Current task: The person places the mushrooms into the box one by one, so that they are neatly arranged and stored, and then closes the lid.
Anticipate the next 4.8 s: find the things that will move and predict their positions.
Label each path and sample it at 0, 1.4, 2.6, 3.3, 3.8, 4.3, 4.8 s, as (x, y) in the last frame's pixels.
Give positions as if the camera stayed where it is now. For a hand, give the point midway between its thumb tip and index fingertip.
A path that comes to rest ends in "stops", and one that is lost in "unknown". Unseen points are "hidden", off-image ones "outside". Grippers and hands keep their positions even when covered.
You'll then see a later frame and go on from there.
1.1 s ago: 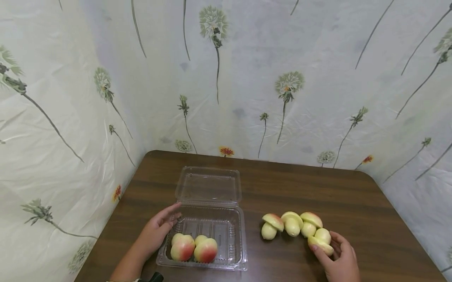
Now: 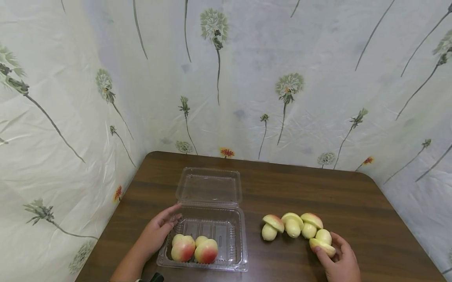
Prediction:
yellow toy mushroom with red-tinged cap: (323, 243) (323, 238) (296, 236) (275, 236) (262, 237) (251, 238) (243, 240)
right hand: (327, 235) (328, 230) (302, 231) (282, 231) (268, 232) (258, 232) (249, 235)

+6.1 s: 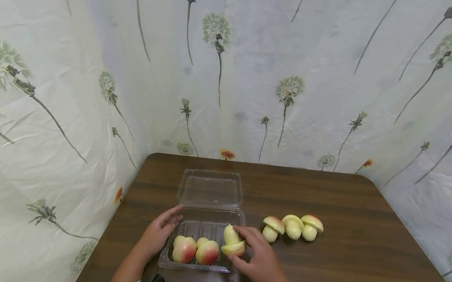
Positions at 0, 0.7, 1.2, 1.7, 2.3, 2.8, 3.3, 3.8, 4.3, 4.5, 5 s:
yellow toy mushroom with red-tinged cap: (232, 243) (230, 245) (228, 247) (226, 248) (226, 248) (225, 247) (223, 247) (223, 248) (223, 253) (224, 253) (228, 254)
right hand: (239, 237) (236, 239) (234, 241) (236, 242) (234, 243) (227, 238) (218, 232) (217, 239) (218, 242) (219, 241) (226, 233)

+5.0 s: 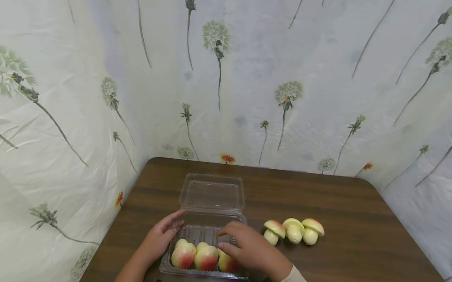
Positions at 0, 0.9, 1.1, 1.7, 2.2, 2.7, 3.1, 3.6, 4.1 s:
right hand: (227, 236) (253, 224) (258, 223) (267, 222) (275, 219) (277, 217) (277, 218) (275, 219) (272, 221)

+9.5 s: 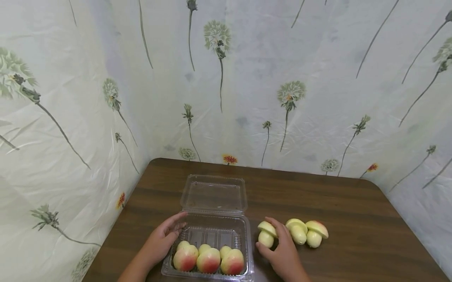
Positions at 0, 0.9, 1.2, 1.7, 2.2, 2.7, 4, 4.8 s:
yellow toy mushroom with red-tinged cap: (267, 233) (265, 233) (264, 233) (257, 234) (251, 234) (243, 234) (225, 235) (208, 233)
right hand: (268, 227) (267, 226) (266, 227) (262, 230) (254, 229) (248, 228) (231, 231) (213, 228)

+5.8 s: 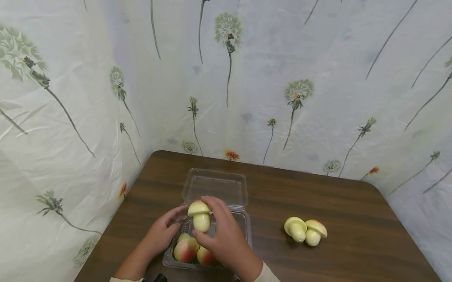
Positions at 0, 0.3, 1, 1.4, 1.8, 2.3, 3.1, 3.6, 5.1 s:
yellow toy mushroom with red-tinged cap: (200, 215) (200, 214) (193, 215) (192, 217) (192, 219) (194, 221) stops
right hand: (206, 211) (205, 211) (201, 210) (198, 213) (199, 216) (202, 216) (204, 221) (208, 230) (218, 227)

